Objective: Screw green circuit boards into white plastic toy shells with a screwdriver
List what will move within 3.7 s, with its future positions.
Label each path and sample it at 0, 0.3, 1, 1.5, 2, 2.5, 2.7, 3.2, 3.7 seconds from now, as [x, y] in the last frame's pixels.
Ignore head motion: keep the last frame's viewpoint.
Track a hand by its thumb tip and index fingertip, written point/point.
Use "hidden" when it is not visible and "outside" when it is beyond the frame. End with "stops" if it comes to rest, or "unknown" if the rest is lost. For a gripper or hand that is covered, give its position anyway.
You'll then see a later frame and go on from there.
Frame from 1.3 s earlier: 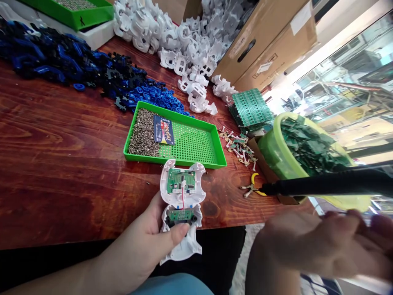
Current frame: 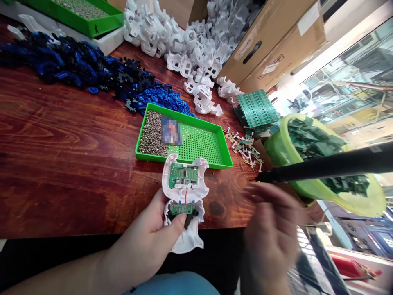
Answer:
black electric screwdriver: [332, 166] [347, 174] [274, 60] [259, 64] [282, 68] [300, 144] [302, 140] [298, 154] [297, 114]
left hand: [188, 205]/[187, 181] [197, 214]/[193, 195] [193, 203]/[186, 192] [197, 201]/[186, 183] [192, 204]/[185, 187] [193, 202]/[182, 185] [191, 203]/[177, 184] [189, 210]/[175, 186] unknown
right hand: [261, 201]/[257, 184] [338, 161]/[346, 147] [239, 69]/[232, 87] [225, 75]/[222, 90] [254, 67]/[244, 83] unknown

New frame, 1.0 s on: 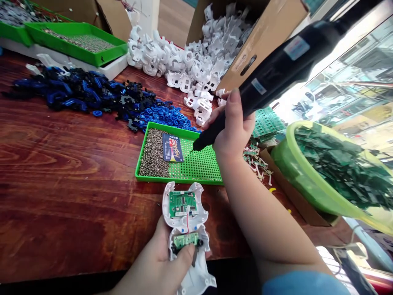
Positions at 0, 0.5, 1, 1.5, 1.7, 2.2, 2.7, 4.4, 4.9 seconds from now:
black electric screwdriver: [270, 79] [246, 86] [267, 94] hidden hidden hidden hidden hidden hidden
left hand: [197, 233]/[190, 215] [201, 231]/[189, 204] [196, 233]/[188, 209] [197, 231]/[185, 206] [195, 231]/[180, 206] [193, 240]/[178, 208] unknown
right hand: [235, 91]/[230, 106] [222, 96]/[220, 109] [251, 89]/[242, 104] unknown

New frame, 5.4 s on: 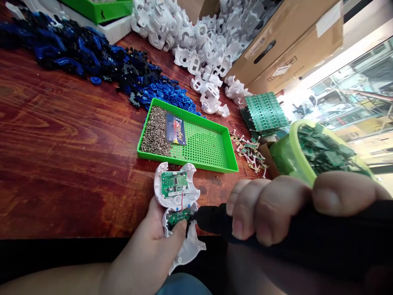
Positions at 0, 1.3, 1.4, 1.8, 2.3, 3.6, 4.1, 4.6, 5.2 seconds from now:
black electric screwdriver: hidden [278, 60] [278, 59] [278, 60] hidden [371, 135] [277, 71] [277, 72] hidden
left hand: [188, 208]/[179, 183] [194, 226]/[188, 190] [196, 229]/[189, 191] [197, 236]/[186, 194] [191, 223]/[186, 192] [192, 218]/[181, 190] unknown

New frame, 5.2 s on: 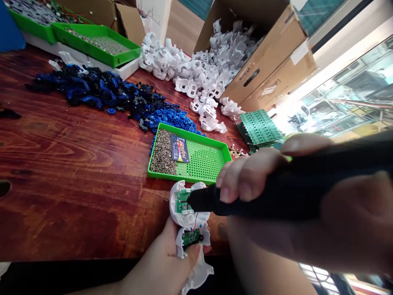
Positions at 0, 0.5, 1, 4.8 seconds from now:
left hand: [209, 238]/[195, 210] [208, 242]/[197, 210] [211, 248]/[198, 217] [202, 250]/[203, 225]

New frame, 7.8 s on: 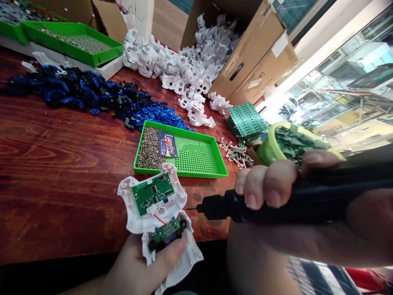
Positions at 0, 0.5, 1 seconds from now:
white plastic toy shell with green circuit boards: [161, 223] [163, 219] [161, 212]
black electric screwdriver: [298, 197] [356, 203] [332, 208]
left hand: [179, 234]/[173, 207] [177, 240]/[176, 208] [174, 225]/[169, 196]

